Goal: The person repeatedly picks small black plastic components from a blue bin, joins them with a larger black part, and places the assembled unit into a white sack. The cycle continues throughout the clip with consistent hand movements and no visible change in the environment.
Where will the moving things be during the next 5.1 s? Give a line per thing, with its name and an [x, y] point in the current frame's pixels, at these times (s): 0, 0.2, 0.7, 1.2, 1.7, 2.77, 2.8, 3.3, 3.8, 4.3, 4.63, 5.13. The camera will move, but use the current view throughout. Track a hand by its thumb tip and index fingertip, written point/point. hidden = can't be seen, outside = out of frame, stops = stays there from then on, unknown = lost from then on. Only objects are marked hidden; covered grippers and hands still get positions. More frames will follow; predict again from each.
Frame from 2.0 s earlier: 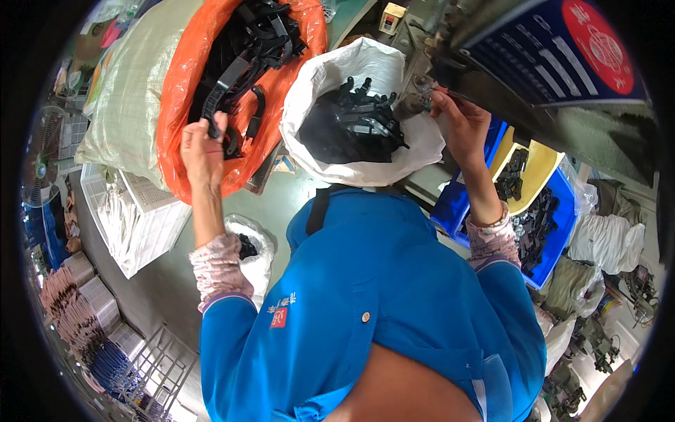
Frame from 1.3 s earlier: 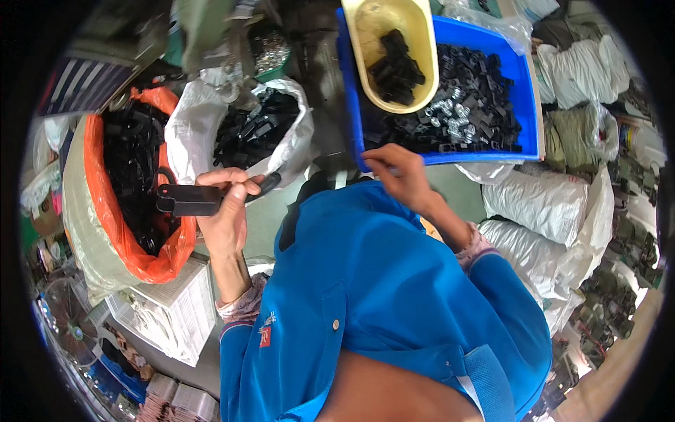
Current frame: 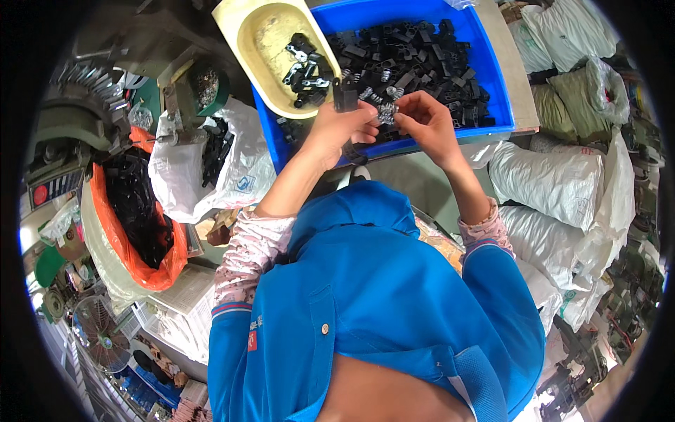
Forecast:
curved black plastic handle: [346, 103] [346, 106] [322, 116] [281, 122] [242, 150] [243, 157] [244, 156] [244, 154] [240, 156] [264, 185] [276, 192] [278, 191]
small metal coil spring: [388, 110] [386, 112] [368, 113] [323, 110] [275, 137] [262, 143] [263, 142] [271, 144] [274, 145] [270, 139] [278, 157] [288, 155]
small black plastic slider block: hidden hidden [469, 78] [346, 107] [290, 132] [269, 139] [270, 139] [279, 139] [284, 138] [280, 129] [284, 145] [292, 146]
left hand: [373, 112]/[372, 111] [372, 111]/[374, 107] [352, 115]/[354, 104] [313, 119]/[310, 107] [270, 142]/[268, 133] [262, 150]/[258, 147] [263, 150]/[259, 147] [265, 151]/[264, 144] [265, 149]/[264, 142] [265, 173]/[278, 160] [282, 181]/[291, 166] [285, 182]/[292, 163]
right hand: [398, 116]/[397, 107] [403, 103]/[406, 94] [462, 83]/[464, 70] [342, 123]/[337, 103] [290, 142]/[263, 121] [274, 134]/[271, 131] [274, 134]/[271, 131] [281, 131]/[279, 132] [286, 132]/[285, 134] [276, 122]/[278, 126] [278, 135]/[283, 135] [288, 140]/[289, 139]

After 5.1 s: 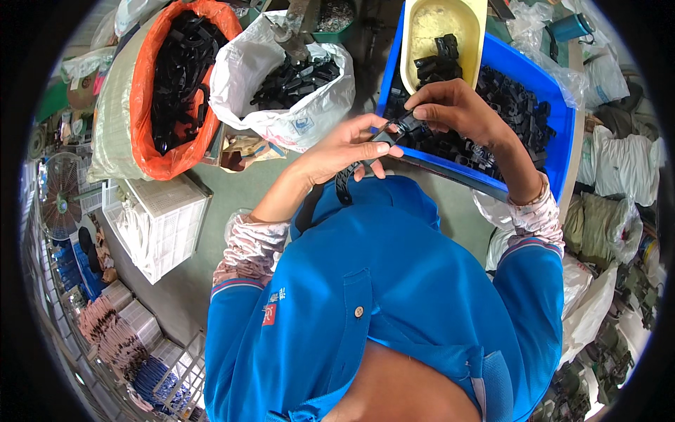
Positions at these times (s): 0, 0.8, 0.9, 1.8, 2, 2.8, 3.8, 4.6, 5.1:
curved black plastic handle: [369, 150] [374, 150] [374, 150] [389, 130] [385, 128] [323, 106] [275, 79] [281, 43] [282, 43]
black plastic hinge piece: hidden hidden hidden hidden hidden [434, 66] [318, 56] [305, 37] [325, 36]
left hand: [388, 146]/[393, 134] [390, 146]/[396, 134] [392, 147]/[397, 133] [400, 138]/[390, 120] [392, 141]/[378, 125] [332, 116]/[315, 123] [273, 85]/[253, 88] [263, 54]/[263, 38] [268, 49]/[269, 35]
right hand: [415, 114]/[409, 113] [418, 117]/[412, 118] [418, 119]/[413, 122] [408, 130]/[409, 117] [413, 134]/[403, 133] [441, 69]/[436, 60] [306, 62]/[309, 45] [284, 46]/[288, 27] [320, 30]/[320, 27]

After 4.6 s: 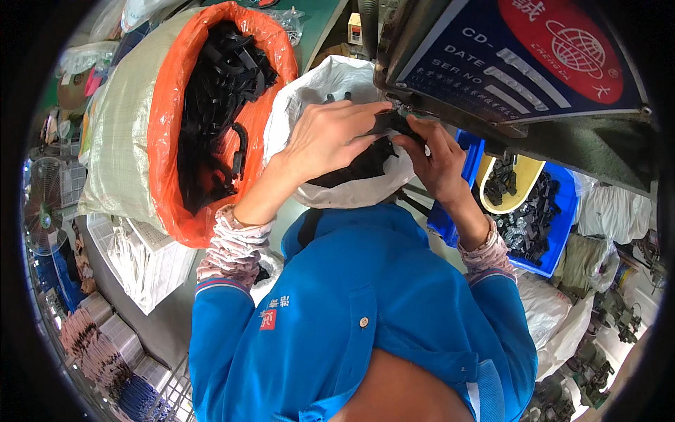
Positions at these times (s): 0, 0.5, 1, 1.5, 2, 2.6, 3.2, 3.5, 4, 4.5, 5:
curved black plastic handle: [380, 123] [377, 121] [376, 117] [332, 144] [332, 144] hidden hidden hidden hidden hidden hidden
black plastic hinge piece: [407, 124] [408, 113] [410, 116] [368, 146] hidden hidden hidden hidden hidden hidden hidden
curved black plastic handle: [241, 149] [241, 149] [241, 149] [241, 149] [232, 151] [343, 193] [460, 229] [484, 226] [501, 233] [503, 231] [510, 236]
small metal coil spring: hidden hidden hidden hidden hidden hidden hidden [509, 223] [506, 242] [510, 241] [513, 245]
left hand: [368, 139]/[373, 120] [371, 132]/[372, 113] [363, 135]/[363, 122] [307, 141]/[303, 118] [234, 155]/[219, 135] [341, 196]/[339, 187] [469, 236]/[466, 230] [490, 237]/[492, 221] [504, 245]/[502, 240] [507, 243]/[505, 238] [513, 246]/[508, 244]
right hand: [395, 140]/[409, 121] [418, 117]/[412, 108] [416, 87]/[417, 75] [420, 85]/[421, 74] [421, 108]/[413, 105] [415, 212]/[410, 210] [496, 215]/[498, 213] [515, 227]/[510, 220] [511, 246]/[509, 238] [513, 246]/[514, 241] [516, 248]/[515, 242]

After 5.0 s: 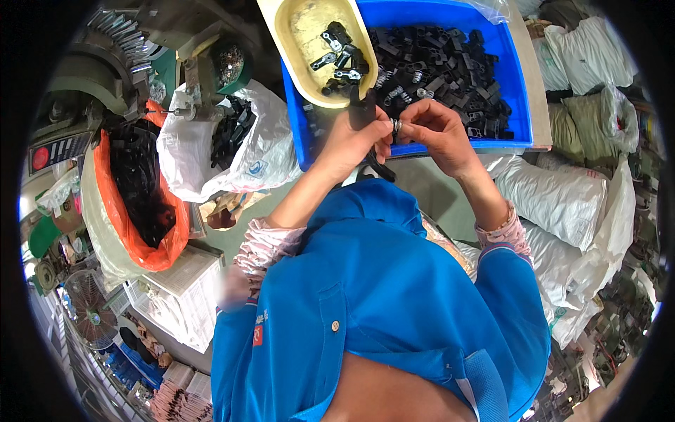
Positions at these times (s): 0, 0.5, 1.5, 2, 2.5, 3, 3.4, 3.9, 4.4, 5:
curved black plastic handle: [364, 118] [368, 126] [244, 173] [266, 160] [270, 152] [270, 153] [272, 154] [275, 155] [267, 153] [297, 179]
small metal coil spring: [397, 126] [400, 132] [286, 157] [315, 144] [317, 136] [311, 138] [311, 133] [311, 136] [309, 139] [318, 136]
small black plastic slider block: hidden hidden hidden [367, 125] [344, 127] [332, 131] [325, 129] [324, 132] [321, 132] [325, 120]
left hand: [391, 127]/[389, 129] [394, 135]/[391, 141] [278, 163]/[276, 153] [308, 153]/[305, 142] [310, 141]/[311, 134] [308, 141]/[305, 134] [309, 142]/[304, 137] [307, 144]/[300, 140] [305, 145]/[299, 134] [312, 167]/[317, 143]
right hand: [406, 128]/[402, 120] [406, 131]/[404, 120] [362, 139]/[357, 135] [383, 130]/[374, 125] [352, 136]/[347, 113] [338, 141]/[333, 124] [335, 118]/[327, 114] [335, 122]/[324, 114] [330, 124]/[320, 115] [326, 103]/[328, 96]

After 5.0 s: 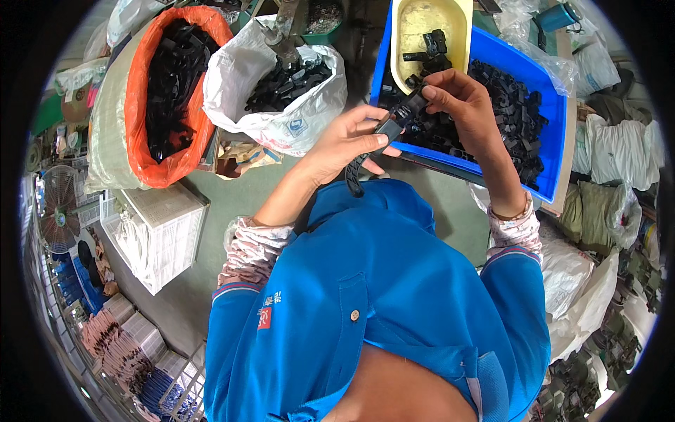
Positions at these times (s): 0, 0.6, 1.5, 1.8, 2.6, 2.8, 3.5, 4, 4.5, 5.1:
curved black plastic handle: [376, 140] [385, 131] [313, 87] [294, 79] [273, 51] [275, 39] [267, 47] [250, 81] hidden hidden
black plastic hinge piece: hidden hidden [371, 54] [313, 56] [286, 35] [281, 27] [282, 30] hidden hidden hidden
left hand: [387, 138]/[394, 120] [391, 134]/[391, 121] [312, 96]/[300, 100] [290, 90]/[274, 91] [256, 60]/[244, 60] [257, 47]/[261, 29] [256, 52]/[255, 43] [229, 46]/[226, 40] [207, 49]/[202, 49] [172, 98]/[174, 79]
right hand: [426, 89]/[425, 86] [402, 116]/[407, 116] [391, 54]/[380, 41] [321, 47]/[322, 45] [285, 48]/[283, 32] [280, 37]/[279, 21] [338, 26]/[341, 21] [345, 28]/[346, 23] [290, 21]/[286, 27] [254, 28]/[257, 33]

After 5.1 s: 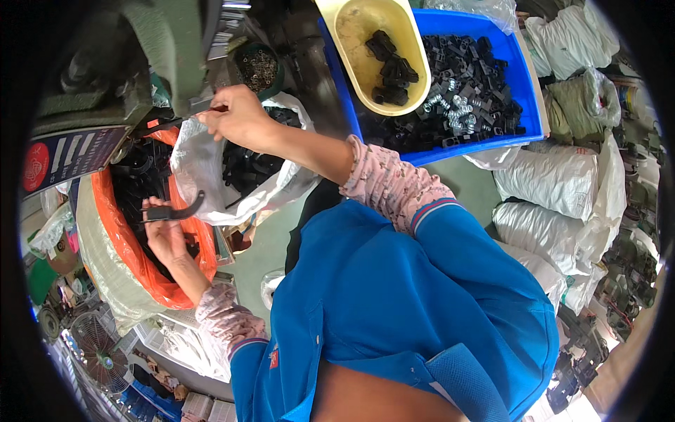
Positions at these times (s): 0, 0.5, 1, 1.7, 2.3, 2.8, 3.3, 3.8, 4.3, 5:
curved black plastic handle: [172, 212] [280, 207] [344, 176] [377, 164] [377, 183] [375, 179] [369, 187] [368, 112] [378, 110] [403, 177]
small black plastic slider block: hidden hidden hidden [401, 147] [379, 143] [367, 134] [381, 137] [408, 114] [421, 110] [443, 117]
small metal coil spring: hidden hidden hidden hidden [401, 146] [384, 138] [380, 160] [398, 118] [406, 111] [429, 129]
left hand: [157, 219]/[146, 199] [290, 191]/[286, 187] [367, 174]/[360, 168] [402, 164]/[394, 139] [363, 152]/[357, 142] [366, 145]/[350, 132] [375, 158]/[372, 129] [396, 116]/[389, 113] [406, 115]/[400, 106] [423, 162]/[418, 144]
right hand: [200, 118]/[205, 121] [265, 159]/[260, 151] [405, 132]/[402, 132] [412, 141]/[409, 135] [409, 152]/[407, 147] [399, 152]/[391, 145] [407, 133]/[389, 110] [421, 116]/[411, 99] [435, 116]/[425, 98] [457, 108]/[443, 101]

